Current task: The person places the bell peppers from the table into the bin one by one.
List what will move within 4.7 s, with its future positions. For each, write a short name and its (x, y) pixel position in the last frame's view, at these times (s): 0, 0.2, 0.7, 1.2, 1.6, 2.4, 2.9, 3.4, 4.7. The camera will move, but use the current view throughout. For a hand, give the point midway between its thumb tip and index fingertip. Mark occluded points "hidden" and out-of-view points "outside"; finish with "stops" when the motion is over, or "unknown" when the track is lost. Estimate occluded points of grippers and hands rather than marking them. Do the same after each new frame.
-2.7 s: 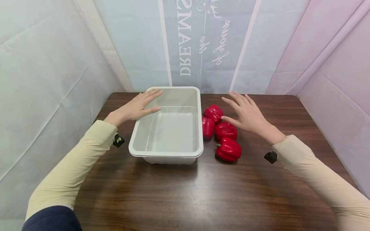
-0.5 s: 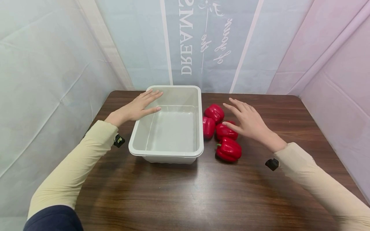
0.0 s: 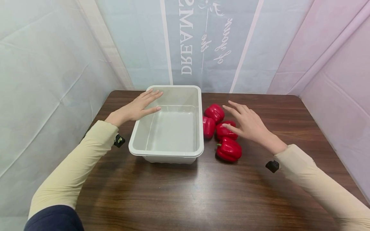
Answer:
right hand: (228, 117) (227, 118) (226, 120) (227, 122) (227, 123) (228, 125) (227, 127) stops

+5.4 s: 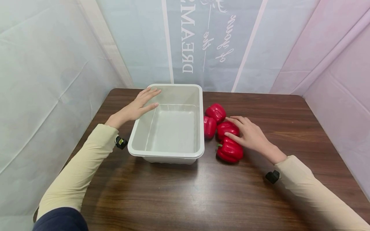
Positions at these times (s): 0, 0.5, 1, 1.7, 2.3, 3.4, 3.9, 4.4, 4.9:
red bell pepper: (228, 132) (228, 132) (228, 132) (228, 132) (228, 130) (229, 127) (229, 126) (230, 123) (229, 121)
right hand: (231, 129) (230, 129) (230, 128) (230, 128) (229, 128) (231, 124) (231, 123) (232, 119) (231, 117)

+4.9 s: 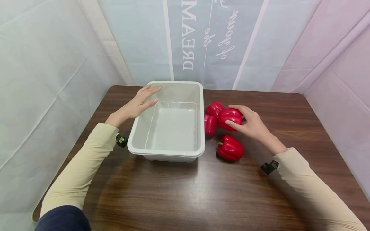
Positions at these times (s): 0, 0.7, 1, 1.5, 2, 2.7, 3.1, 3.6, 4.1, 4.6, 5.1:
red bell pepper: (230, 119) (230, 118) (228, 117) (227, 114) (226, 113) (223, 114) (223, 113) (222, 112) (222, 112) (220, 111) (220, 110)
right hand: (232, 115) (231, 114) (230, 113) (229, 110) (228, 109) (226, 109) (226, 108) (225, 108) (224, 108) (223, 107) (222, 105)

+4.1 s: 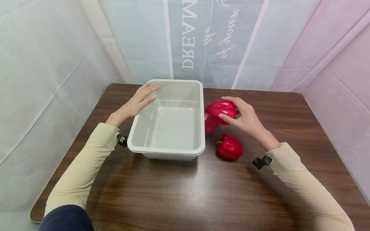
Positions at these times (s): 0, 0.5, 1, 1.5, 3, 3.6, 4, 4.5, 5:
red bell pepper: (223, 112) (221, 111) (221, 109) (221, 108) (218, 107) (216, 106) (215, 106) (212, 107) (211, 106)
right hand: (225, 107) (224, 106) (223, 104) (222, 103) (220, 101) (218, 101) (217, 101) (214, 101) (212, 100)

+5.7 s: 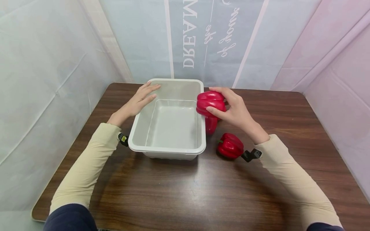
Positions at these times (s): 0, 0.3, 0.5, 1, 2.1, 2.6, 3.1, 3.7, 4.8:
red bell pepper: (210, 104) (211, 104) (210, 104) (209, 104) (202, 102) (198, 101) (196, 100) (193, 105) (190, 105)
right hand: (212, 99) (212, 99) (212, 99) (211, 99) (203, 97) (200, 96) (197, 95) (193, 100) (190, 101)

